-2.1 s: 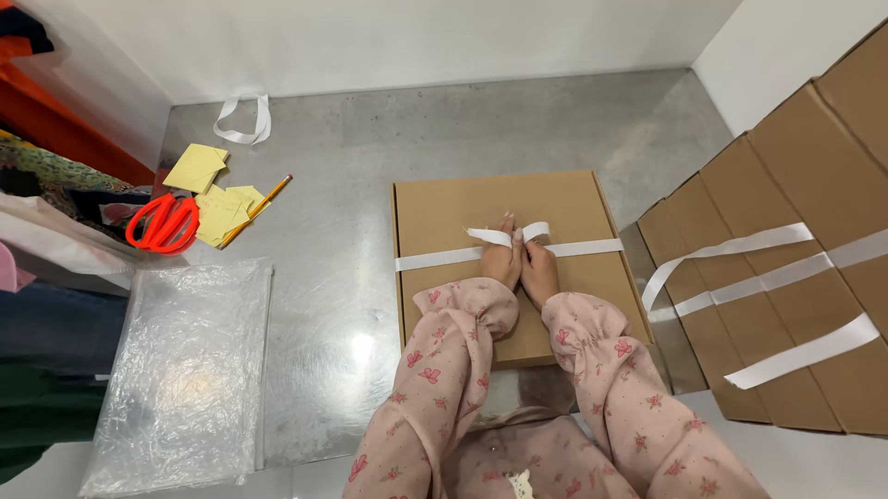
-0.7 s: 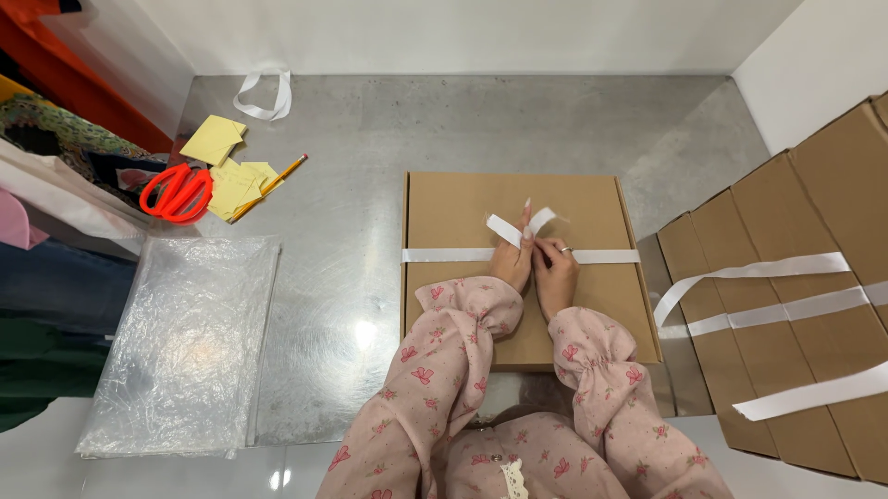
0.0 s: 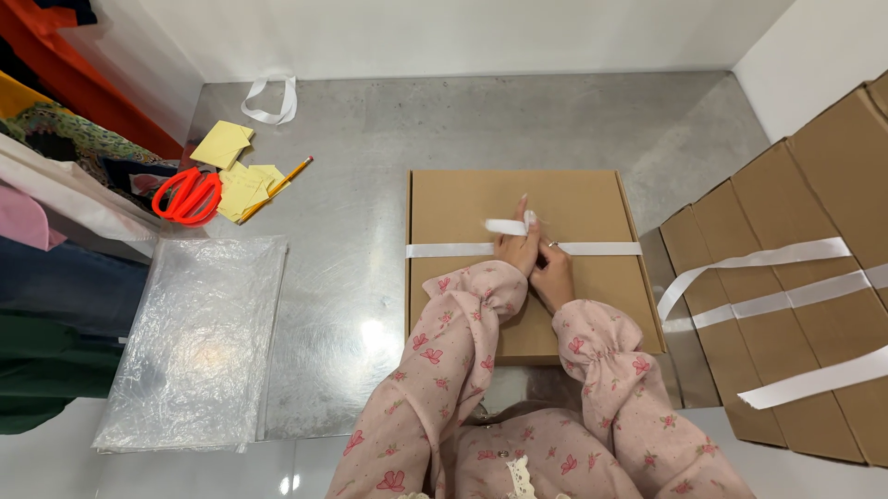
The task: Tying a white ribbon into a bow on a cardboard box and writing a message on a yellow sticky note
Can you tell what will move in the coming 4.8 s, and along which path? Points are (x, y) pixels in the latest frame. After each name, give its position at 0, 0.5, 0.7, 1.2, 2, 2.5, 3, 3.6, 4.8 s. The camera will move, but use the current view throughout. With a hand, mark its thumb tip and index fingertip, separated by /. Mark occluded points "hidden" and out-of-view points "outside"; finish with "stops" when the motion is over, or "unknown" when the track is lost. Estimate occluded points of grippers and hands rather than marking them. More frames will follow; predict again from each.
left hand: (535, 217)/(525, 197) (556, 214)/(529, 202) (554, 222)/(527, 204) (519, 223)/(515, 203) (518, 223)/(518, 216) (514, 241)/(522, 234) (520, 250)/(518, 231) (515, 224)/(507, 227) (519, 213)/(520, 217)
right hand: (527, 257)/(525, 249) (531, 242)/(527, 236) (531, 240)/(526, 232) (536, 234)/(530, 223) (540, 228)/(535, 224) (539, 222)/(536, 217) (537, 223)/(536, 219) (542, 219)/(541, 219) (554, 213)/(557, 214)

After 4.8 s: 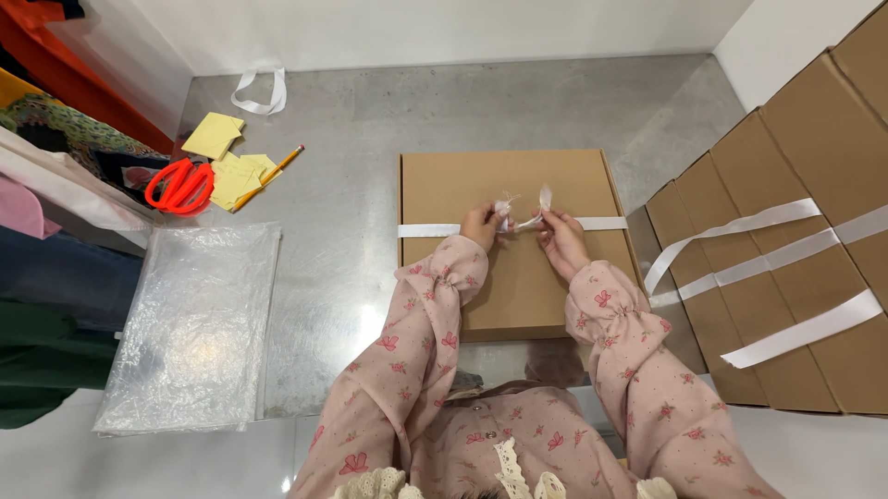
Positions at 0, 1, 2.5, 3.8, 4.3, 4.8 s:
white satin ribbon band: (518, 226) (515, 243) (510, 245) (514, 239) stops
left hand: (507, 210)/(508, 213) (499, 241)/(498, 234) (486, 197)/(497, 212) (519, 219)/(514, 219) (525, 225)/(519, 223) (515, 229)/(518, 223)
right hand: (541, 208)/(545, 209) (541, 236)/(535, 234) (525, 257)/(519, 249) (527, 250)/(524, 248) stops

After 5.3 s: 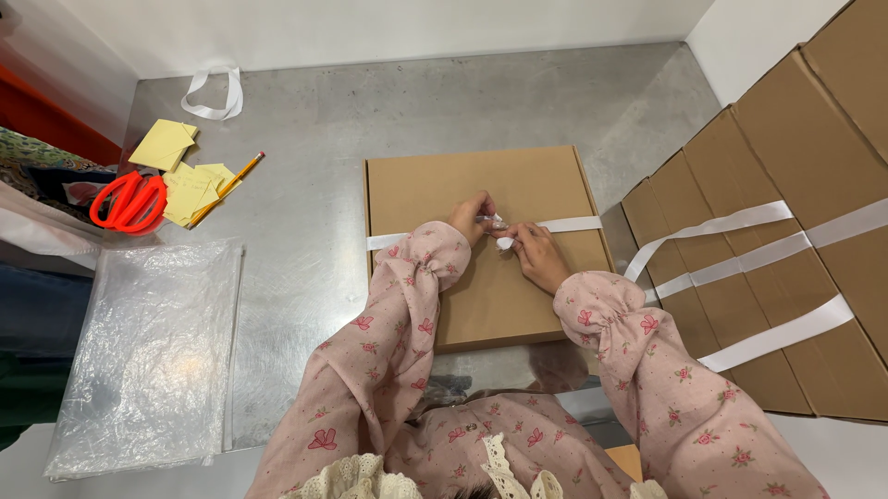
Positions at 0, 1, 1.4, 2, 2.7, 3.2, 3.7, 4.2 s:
left hand: (498, 224)/(493, 212) (503, 213)/(496, 209) (502, 229)/(501, 225) (509, 236)/(502, 199) (508, 234)/(508, 224) (504, 225)/(504, 220) stops
right hand: (511, 240)/(510, 239) (527, 225)/(524, 223) (524, 221)/(527, 219) (500, 219)/(501, 211) (505, 230)/(509, 229) (510, 218)/(510, 225) (511, 217)/(514, 222) (505, 225)/(507, 223)

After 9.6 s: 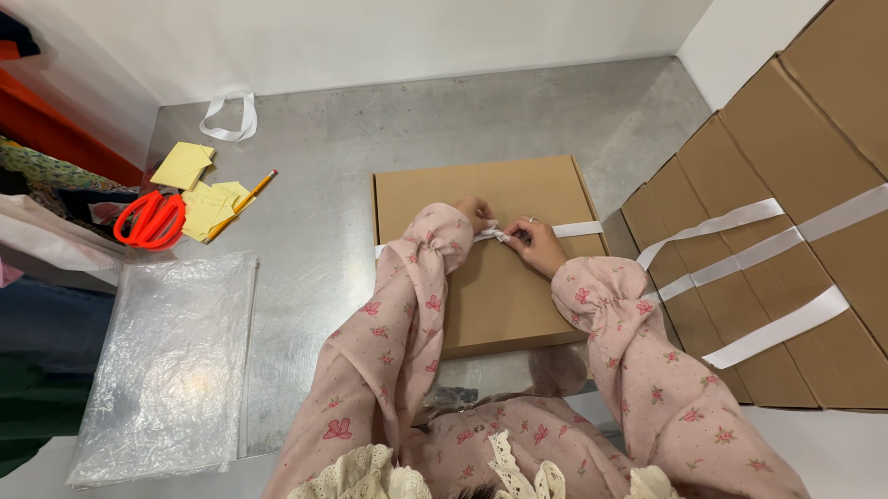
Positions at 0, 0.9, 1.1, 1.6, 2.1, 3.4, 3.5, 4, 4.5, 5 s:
left hand: (494, 223)/(493, 218) (488, 221)/(483, 223) (483, 220)/(476, 221) (475, 223)/(464, 222) (469, 222)/(458, 223) (464, 237)/(465, 226) (443, 230)/(448, 221) (391, 234)/(385, 247) (384, 241)/(367, 251) (366, 257)/(364, 258)
right hand: (504, 240)/(504, 236) (502, 235)/(506, 234) (504, 234)/(509, 234) (510, 230)/(513, 234) (512, 230)/(516, 233) (518, 233)/(519, 220) (530, 232)/(532, 219) (572, 225)/(580, 227) (581, 219)/(594, 222) (598, 219)/(603, 216)

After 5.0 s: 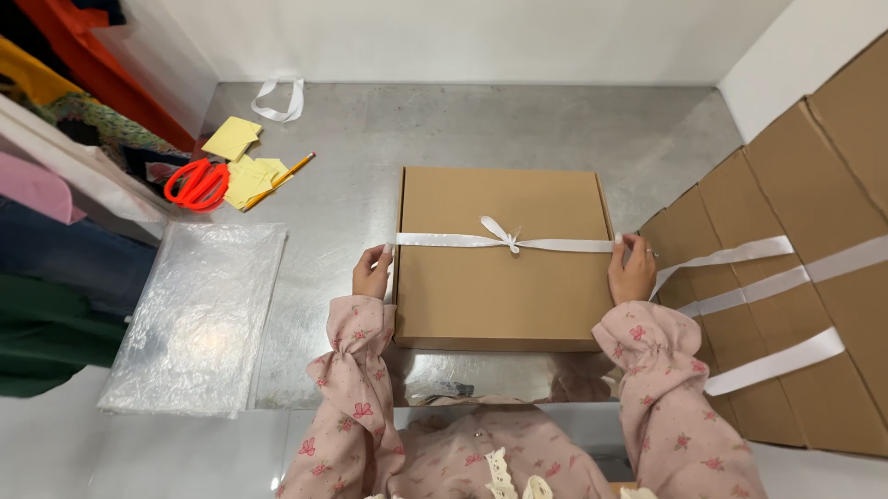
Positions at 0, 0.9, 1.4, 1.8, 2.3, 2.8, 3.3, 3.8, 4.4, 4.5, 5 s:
yellow pencil: (277, 182) (277, 182) (277, 182) (277, 182) (282, 172) (293, 173) (277, 167) (273, 152) (245, 161) (257, 167) (281, 150)
left hand: (390, 246)/(388, 247) (277, 264)/(276, 262) (180, 233)/(177, 230) (169, 218)/(167, 215) (201, 235)/(194, 232) (209, 256)/(184, 246) (212, 260)/(193, 258) (195, 253)/(170, 253) (258, 187)/(265, 189) (257, 186)/(262, 186) (256, 187)/(248, 180)
right hand: (619, 239)/(625, 237) (541, 189)/(545, 180) (293, 167)/(298, 146) (255, 179)/(258, 169) (277, 196)/(266, 184) (274, 201)/(268, 195) (267, 175)/(265, 177) (267, 168)/(258, 170) (245, 194)/(242, 197) (257, 181)/(257, 183) (284, 146)/(282, 144)

